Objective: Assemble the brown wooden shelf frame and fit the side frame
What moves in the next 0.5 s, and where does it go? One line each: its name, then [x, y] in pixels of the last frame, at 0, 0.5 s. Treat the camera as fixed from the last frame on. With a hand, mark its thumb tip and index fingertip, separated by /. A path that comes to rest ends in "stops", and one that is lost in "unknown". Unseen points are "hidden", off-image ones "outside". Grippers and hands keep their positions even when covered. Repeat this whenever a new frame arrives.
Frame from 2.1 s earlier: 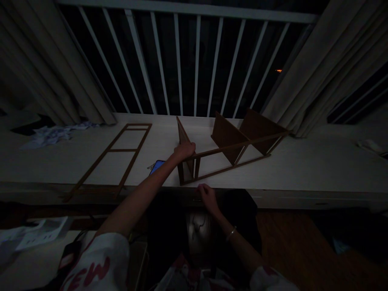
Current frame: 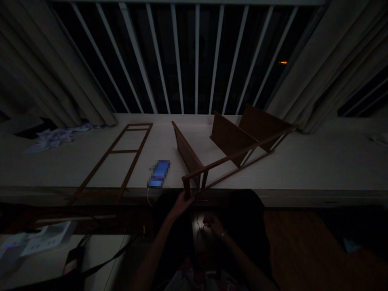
right hand: [206, 215]/[206, 221] [204, 199]/[201, 198]

